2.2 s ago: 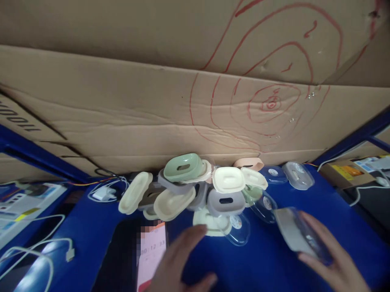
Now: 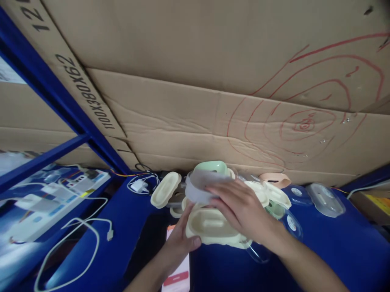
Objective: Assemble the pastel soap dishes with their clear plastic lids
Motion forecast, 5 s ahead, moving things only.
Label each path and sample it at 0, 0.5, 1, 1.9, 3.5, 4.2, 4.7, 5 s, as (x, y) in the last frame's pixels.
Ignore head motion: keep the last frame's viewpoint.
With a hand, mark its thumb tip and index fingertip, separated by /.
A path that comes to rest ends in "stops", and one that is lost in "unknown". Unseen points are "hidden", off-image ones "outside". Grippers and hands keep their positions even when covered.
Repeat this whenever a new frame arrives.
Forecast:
grey slotted soap dish insert: (206, 187) (189, 172) stops
cream soap dish base: (214, 227) (222, 246) (194, 214) (226, 168) stops
grey slotted soap dish insert: (326, 200) (326, 200) (326, 200) (326, 200) (214, 244) (213, 242) (205, 228) (212, 210)
cream soap dish base: hidden hidden hidden hidden (214, 244) (213, 243) (204, 247) (209, 243)
clear plastic lid: (327, 199) (327, 199) (327, 199) (327, 199) (220, 160) (219, 162) (216, 165) (216, 165)
left hand: (196, 239)/(199, 199) (203, 266)/(215, 215) (172, 227)/(186, 189) (204, 240)/(216, 226) (205, 287)/(220, 246) (204, 286)/(222, 243) (205, 262)/(216, 240) (212, 265)/(223, 237)
right hand: (212, 200)/(204, 192) (181, 183)/(183, 180) (203, 230)/(198, 226) (281, 166)/(276, 160) (222, 177)/(216, 151) (214, 177)/(208, 157) (213, 250)/(203, 233) (225, 228)/(216, 216)

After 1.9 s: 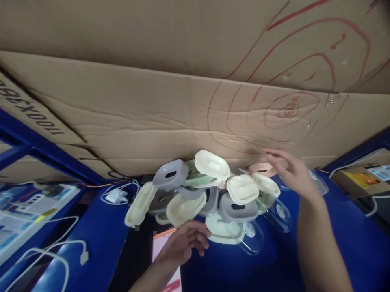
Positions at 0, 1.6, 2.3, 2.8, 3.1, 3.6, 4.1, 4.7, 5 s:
grey slotted soap dish insert: (318, 184) (205, 246) (203, 247) (192, 235) (196, 218) (147, 179) stops
cream soap dish base: hidden (203, 249) (200, 249) (191, 256) (196, 250) (202, 252) (199, 255) (213, 240) (216, 219)
clear plastic lid: (319, 182) (201, 159) (203, 160) (201, 163) stops
left hand: (188, 253)/(204, 231) outside/(211, 249) outside/(212, 246) (192, 277)/(205, 244) (199, 280)/(213, 240) (205, 286)/(216, 245) (197, 270)/(208, 237) (206, 278)/(217, 230) (201, 233)/(208, 227)
right hand: (268, 157)/(262, 151) (203, 180)/(192, 150) (195, 179)/(187, 157) (197, 265)/(186, 247) (208, 242)/(197, 228) (145, 190)/(146, 191) (148, 247)/(151, 229) (237, 260)/(223, 252) (236, 242)/(227, 231)

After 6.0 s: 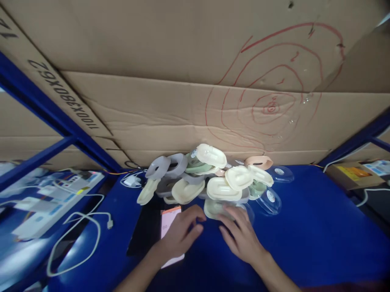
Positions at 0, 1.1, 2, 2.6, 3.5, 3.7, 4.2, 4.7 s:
cream soap dish base: (217, 209) (217, 209) (219, 237) (223, 237) (221, 230) (219, 229) (217, 224) (216, 223)
grey slotted soap dish insert: (241, 197) (241, 197) (241, 197) (233, 202) (222, 234) (220, 234) (218, 225) (218, 225)
left hand: (204, 223)/(205, 225) (231, 268)/(233, 236) (219, 256)/(222, 250) (225, 258)/(226, 250) (217, 251)/(222, 248) (217, 252)/(222, 250) (212, 248)/(220, 238) (210, 247)/(220, 237)
right hand: (226, 226)/(218, 216) (233, 256)/(228, 243) (245, 208)/(239, 203) (244, 208)/(236, 201) (230, 251)/(226, 251) (230, 251)/(228, 253) (229, 243)/(223, 240) (229, 242)/(224, 239)

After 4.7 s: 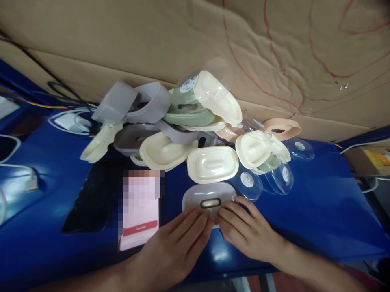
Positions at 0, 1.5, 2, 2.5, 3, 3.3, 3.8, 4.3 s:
cream soap dish base: (213, 164) (213, 164) (203, 184) (204, 182) (210, 202) (208, 197) (209, 198) (210, 195)
cream soap dish base: (210, 204) (212, 220) (216, 220) (216, 220) hidden hidden hidden hidden
grey slotted soap dish insert: (210, 204) (212, 221) (214, 236) stops
clear plastic lid: (248, 183) (246, 184) (240, 204) (239, 218) (220, 231) (217, 230) (218, 232) (219, 227)
left hand: (197, 236)/(213, 223) (211, 245)/(212, 239) (202, 238)/(213, 219) (203, 236)/(212, 199) (200, 241)/(218, 208) (203, 243)/(222, 206) (217, 266)/(222, 208) (207, 242)/(219, 212)
right hand: (223, 226)/(216, 221) (236, 197)/(233, 182) (239, 218)/(236, 195) (241, 230)/(233, 206) (226, 251)/(215, 237) (224, 253)/(209, 238) (222, 254)/(208, 239) (229, 263)/(220, 231)

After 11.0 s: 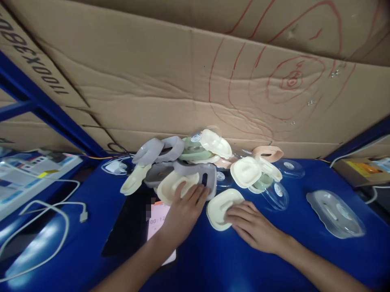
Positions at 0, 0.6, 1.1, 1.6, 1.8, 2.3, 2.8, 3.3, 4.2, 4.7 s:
cream soap dish base: (225, 209) (224, 219) (224, 217) (224, 227) (224, 227) (222, 219) (222, 235) (223, 233) (213, 232) hidden
grey slotted soap dish insert: (205, 180) (205, 185) (202, 183) (223, 204) (228, 211) (223, 218) (222, 236) (224, 236) (214, 233) (221, 228)
cream soap dish base: (175, 186) (169, 192) (165, 199) (165, 199) (165, 199) (172, 192) (195, 192) stops
clear plastic lid: (223, 179) (223, 179) (223, 179) (223, 179) (223, 179) (223, 179) (223, 179) (223, 179) (241, 196) (223, 208)
left hand: (200, 200)/(210, 191) (194, 196)/(204, 194) (203, 205)/(206, 194) (206, 226)/(217, 224) (202, 215)/(204, 210) (178, 205)/(177, 209) (184, 205)/(191, 202) (210, 231)/(210, 225) (207, 257)/(206, 245) (214, 252)/(224, 211)
right hand: (236, 229)/(224, 224) (232, 235)/(226, 224) (233, 230)/(226, 225) (233, 232)/(227, 214) (234, 232)/(228, 222) (232, 236)/(222, 228) (233, 266)/(221, 236) (235, 228)/(224, 204) (242, 222)/(234, 201) (235, 246)/(224, 226)

